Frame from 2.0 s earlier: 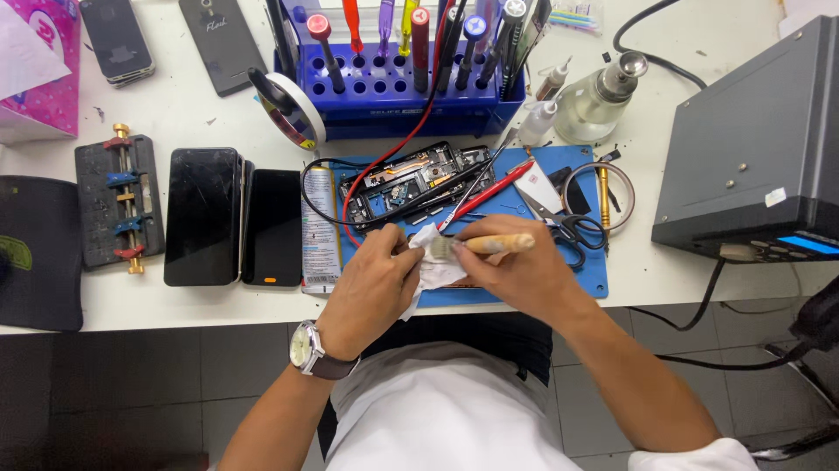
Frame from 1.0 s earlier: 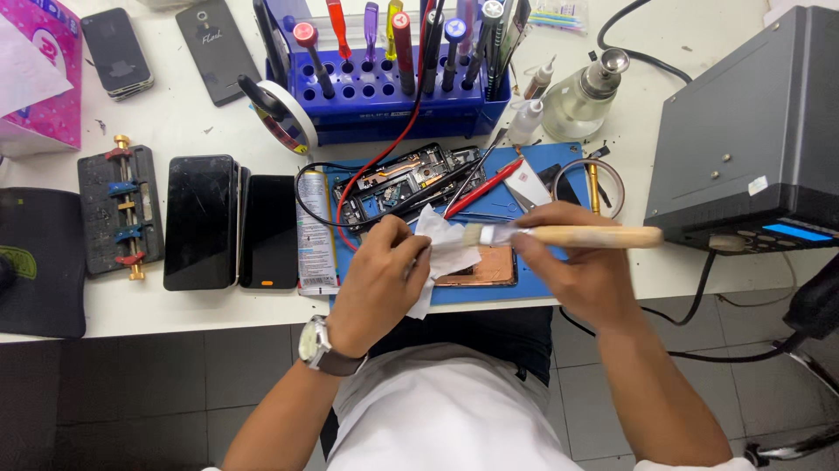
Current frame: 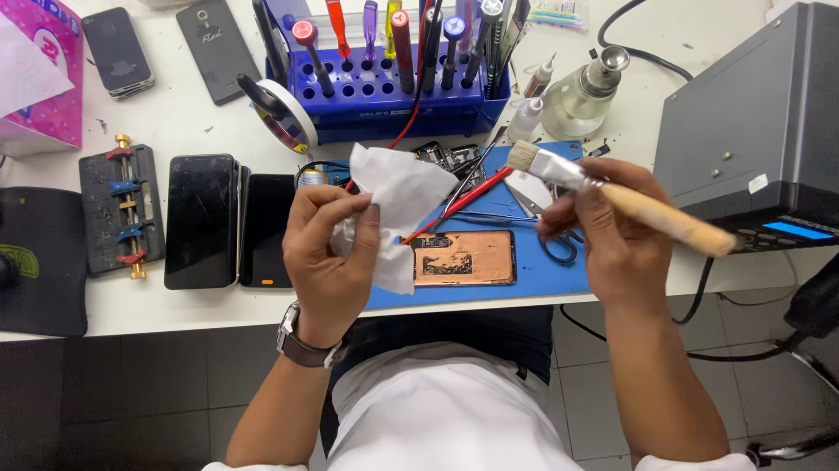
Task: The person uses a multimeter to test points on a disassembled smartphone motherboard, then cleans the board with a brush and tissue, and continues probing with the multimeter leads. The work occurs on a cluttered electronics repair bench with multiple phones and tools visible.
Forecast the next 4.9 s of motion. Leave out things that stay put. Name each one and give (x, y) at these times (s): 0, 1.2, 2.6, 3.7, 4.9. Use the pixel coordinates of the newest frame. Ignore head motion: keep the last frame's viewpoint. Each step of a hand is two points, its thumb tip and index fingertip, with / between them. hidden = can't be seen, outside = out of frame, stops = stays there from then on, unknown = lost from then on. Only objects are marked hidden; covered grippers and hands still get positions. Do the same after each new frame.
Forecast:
wooden-handled brush: (619, 198) (486, 227) (496, 242) (608, 197) (600, 179)
white tissue: (391, 209) (434, 252) (423, 250) hidden (633, 197)
red multimeter probe: (477, 191) (477, 191) (477, 191) (477, 191) (461, 204)
left hand: (373, 209)/(375, 199) (420, 250)/(420, 249) (412, 249)/(412, 247) (572, 250)/(595, 212) (428, 224)/(423, 201)
right hand: (593, 184)/(583, 165) (459, 235)/(462, 235) (467, 239)/(461, 240) (601, 189)/(603, 162) (505, 189)/(493, 184)

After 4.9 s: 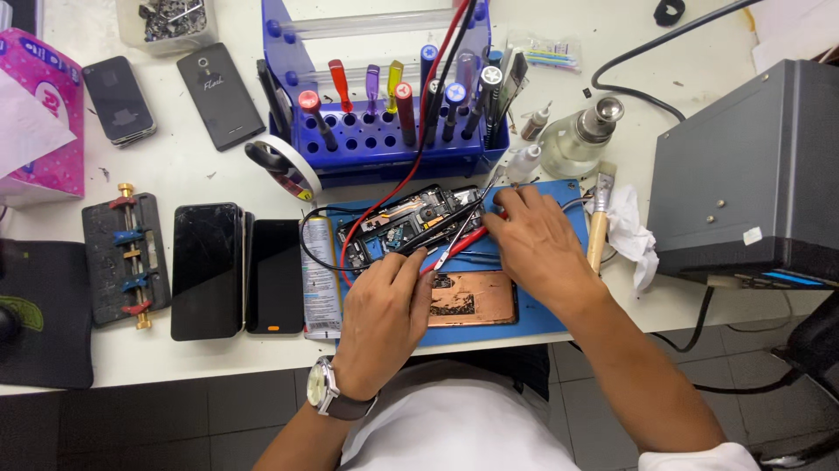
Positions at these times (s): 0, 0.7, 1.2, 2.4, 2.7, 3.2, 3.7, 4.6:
red multimeter probe: (461, 243) (479, 221) (476, 229) (459, 233) (469, 248) (506, 246) (507, 244) (482, 269)
black multimeter probe: (439, 228) (439, 228) (433, 225) (399, 240) (385, 244) (452, 253) (452, 254) (415, 248)
left hand: (431, 274)/(426, 249) (339, 278)/(336, 264) (429, 259)/(418, 249) (411, 258)/(375, 214) (392, 255)/(404, 252) (437, 265)/(439, 259) (440, 264)/(436, 256) (426, 247)/(427, 250)
right hand: (504, 229)/(493, 224) (495, 225)/(487, 223) (487, 232)/(479, 227) (456, 237)/(440, 242) (463, 243)/(448, 251) (484, 262)/(487, 252) (487, 252)/(484, 248) (453, 277)/(458, 277)

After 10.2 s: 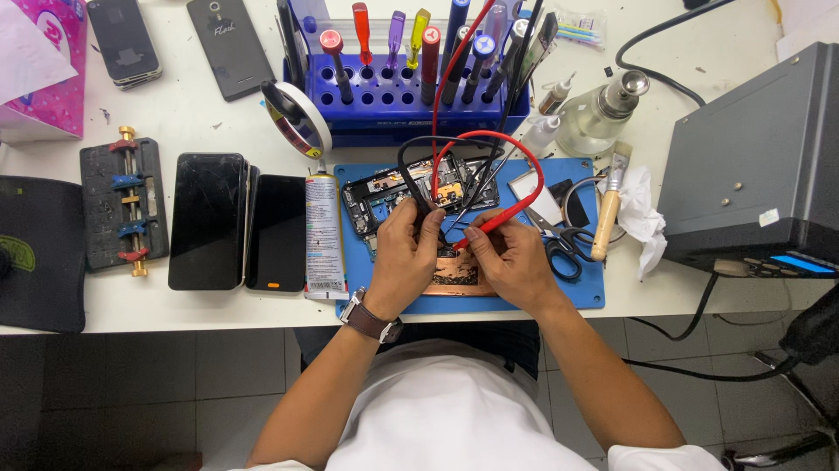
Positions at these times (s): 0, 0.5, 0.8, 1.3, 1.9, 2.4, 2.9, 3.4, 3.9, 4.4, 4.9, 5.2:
right hand: (467, 226)/(469, 229) (466, 227)/(466, 230) (464, 229)/(464, 233) (463, 234)/(463, 239) (469, 228)/(469, 233) (468, 230)/(468, 233) (466, 230)/(467, 233) (465, 232)/(466, 235) (461, 245)/(465, 240) stops

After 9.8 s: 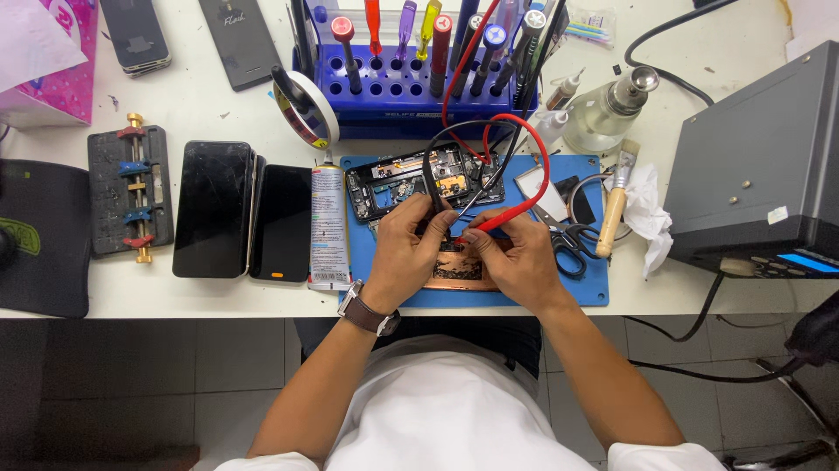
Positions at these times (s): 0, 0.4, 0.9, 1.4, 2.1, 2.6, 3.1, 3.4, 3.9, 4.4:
left hand: (452, 210)/(453, 216) (452, 208)/(453, 213) (435, 206)/(438, 213) stops

